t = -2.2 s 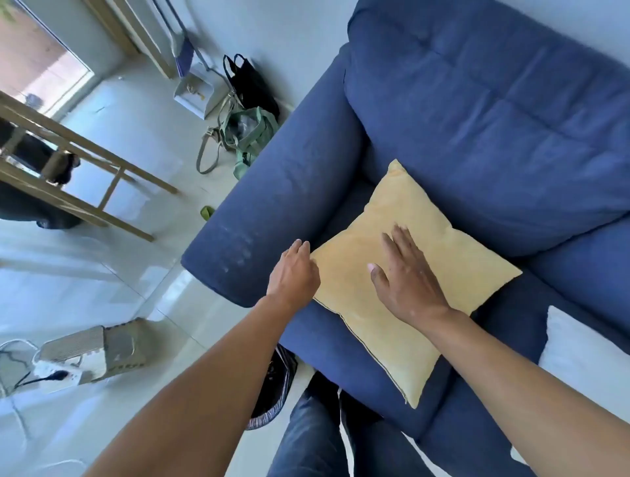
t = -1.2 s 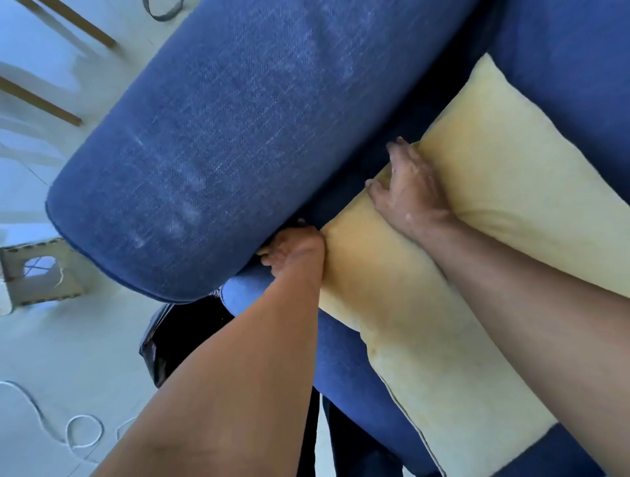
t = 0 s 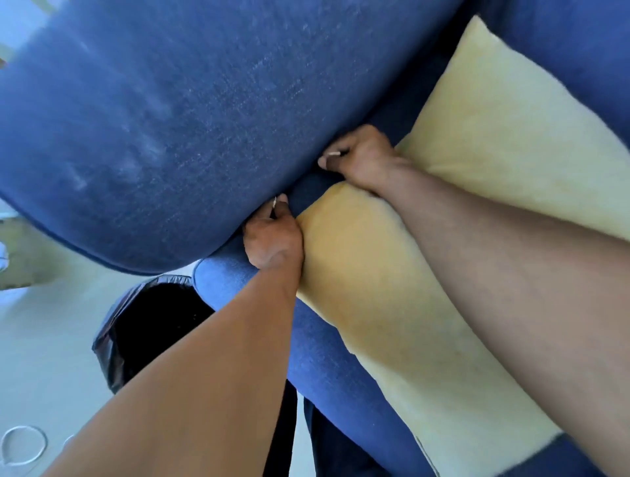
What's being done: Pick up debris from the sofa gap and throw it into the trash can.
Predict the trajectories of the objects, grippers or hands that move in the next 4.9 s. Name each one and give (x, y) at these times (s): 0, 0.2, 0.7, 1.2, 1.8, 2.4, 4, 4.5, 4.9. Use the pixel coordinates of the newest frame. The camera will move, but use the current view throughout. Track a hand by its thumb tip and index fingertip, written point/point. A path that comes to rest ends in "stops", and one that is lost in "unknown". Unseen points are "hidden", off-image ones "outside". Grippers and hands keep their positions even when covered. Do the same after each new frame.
small paper scrap: (275, 206) (272, 212) (165, 318) outside hidden hidden hidden hidden hidden
twisted white tissue scrap: (334, 154) (361, 136) (375, 225) outside (73, 451) hidden hidden hidden hidden
left hand: (280, 196)/(283, 198) (275, 208)/(287, 214) (146, 338)/(157, 305) outside outside (122, 410)/(145, 373) (524, 142)/(503, 93) unknown
right hand: (321, 161)/(324, 160) (352, 144)/(346, 149) (380, 231)/(354, 213) outside (101, 432)/(100, 416) (291, 366)/(285, 359) (542, 174)/(583, 197) unknown

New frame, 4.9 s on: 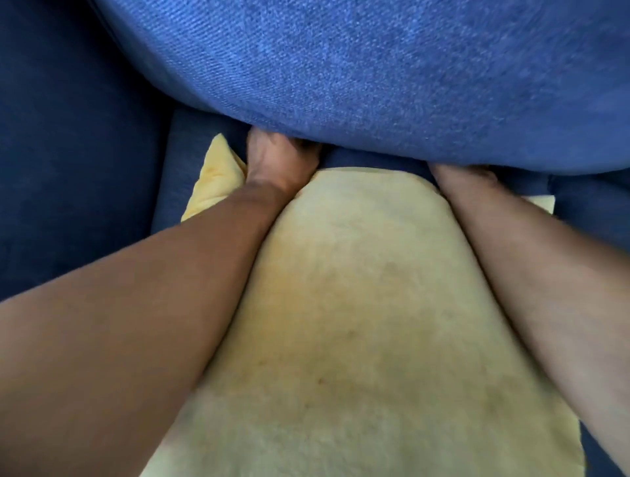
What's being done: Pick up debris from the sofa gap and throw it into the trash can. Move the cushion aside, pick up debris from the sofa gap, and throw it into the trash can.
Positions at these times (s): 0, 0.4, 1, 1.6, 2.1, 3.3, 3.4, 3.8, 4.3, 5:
yellow cushion: (359, 344) (359, 344) (359, 344) (359, 344) (359, 344) (359, 344) (359, 344) (359, 344) (359, 344) (289, 327)
crumpled white tissue wad: hidden (386, 160) (458, 153) (300, 250) (184, 448) outside stops

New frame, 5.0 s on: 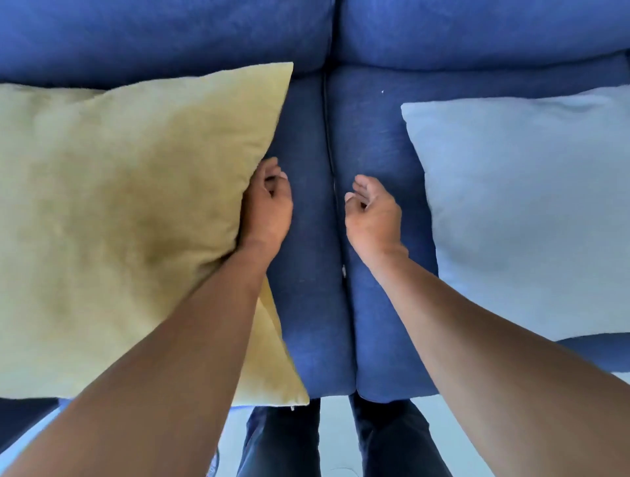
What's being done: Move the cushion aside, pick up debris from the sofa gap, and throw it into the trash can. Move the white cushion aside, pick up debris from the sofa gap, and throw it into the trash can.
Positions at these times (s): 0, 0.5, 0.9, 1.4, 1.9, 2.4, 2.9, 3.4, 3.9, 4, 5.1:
yellow cushion: (123, 231) (95, 218) (124, 216) stops
small beige paper wad: hidden hidden hidden hidden hidden (337, 192) (295, 222) outside outside outside hidden
small white paper wad: (344, 271) (344, 271) (344, 271) (344, 271) (349, 277) (356, 283) (367, 294) (157, 454) outside outside hidden
left hand: (273, 178)/(267, 165) (272, 152)/(273, 141) (331, 181)/(327, 145) (338, 203)/(326, 183) (334, 190)/(323, 186) (335, 191)/(337, 194) (300, 226)/(309, 226) outside outside outside outside
right hand: (356, 199)/(358, 181) (339, 197)/(345, 174) (345, 210)/(346, 179) (346, 239)/(346, 200) (346, 278)/(342, 245) (340, 282)/(338, 273) (345, 290)/(354, 307) (153, 457)/(136, 445) outside outside outside/(193, 458)

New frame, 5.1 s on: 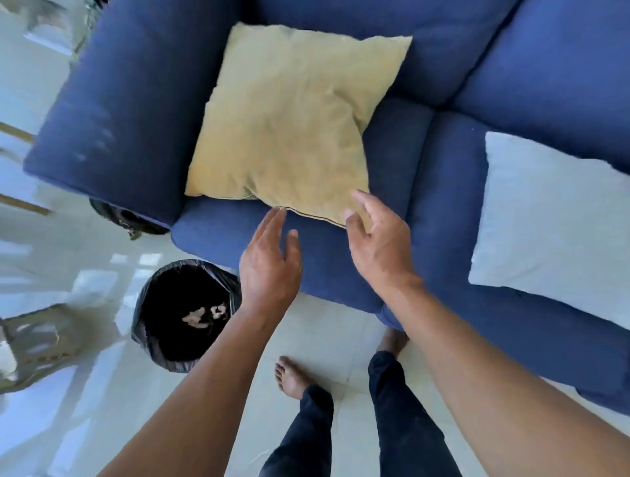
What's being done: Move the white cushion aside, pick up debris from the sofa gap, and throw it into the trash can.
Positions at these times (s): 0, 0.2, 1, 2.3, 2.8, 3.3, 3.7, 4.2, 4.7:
frayed paper scrap: hidden hidden hidden hidden hidden hidden hidden (487, 131) (564, 103)
ragged white tissue piece: hidden hidden hidden hidden hidden hidden hidden (562, 164) outside
left hand: (290, 229)/(279, 207) (397, 194)/(383, 171) (562, 127)/(547, 107) (521, 131)/(501, 109) unknown
right hand: (351, 210)/(354, 191) (481, 195)/(484, 175) (628, 141)/outside (555, 143)/(560, 142) unknown

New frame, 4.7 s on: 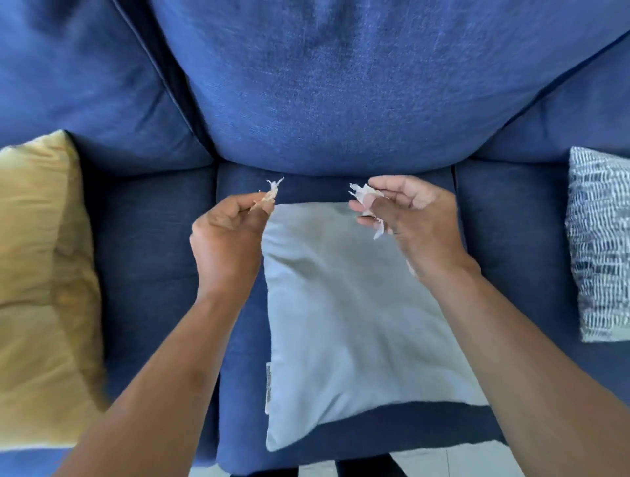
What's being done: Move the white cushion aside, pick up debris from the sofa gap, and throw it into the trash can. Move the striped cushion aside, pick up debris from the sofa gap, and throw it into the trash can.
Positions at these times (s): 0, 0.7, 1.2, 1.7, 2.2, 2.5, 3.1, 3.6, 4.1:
frayed paper scrap: (271, 191) outside outside hidden hidden hidden hidden hidden hidden
ragged white tissue piece: (367, 201) outside outside outside hidden hidden hidden hidden hidden
left hand: (264, 201)/(265, 196) outside outside outside outside outside (365, 472)/(355, 411) (454, 347)/(448, 305) (528, 287)/(513, 260)
right hand: (364, 200)/(367, 190) outside outside outside outside outside (486, 447)/(484, 396) (518, 354)/(521, 319) (534, 302)/(536, 282)

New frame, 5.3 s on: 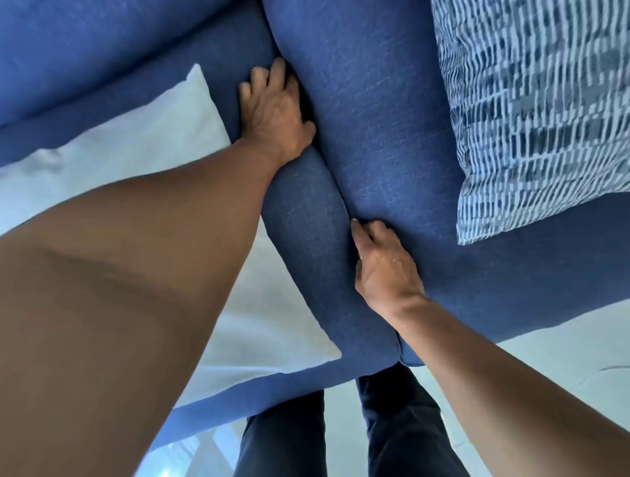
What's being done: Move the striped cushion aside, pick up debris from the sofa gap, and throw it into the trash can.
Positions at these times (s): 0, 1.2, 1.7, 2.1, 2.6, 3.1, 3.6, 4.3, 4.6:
tiny paper scrap: hidden (328, 174) (265, 218) outside outside outside outside hidden hidden
folded white tissue scrap: hidden (391, 240) (361, 213) outside outside outside outside hidden hidden
left hand: (308, 128)/(294, 83) (324, 176)/(324, 183) (251, 222)/(269, 222) outside outside outside outside outside outside
right hand: (365, 260)/(359, 221) (397, 248)/(382, 249) (364, 215)/(353, 211) (11, 395)/outside outside outside outside outside outside

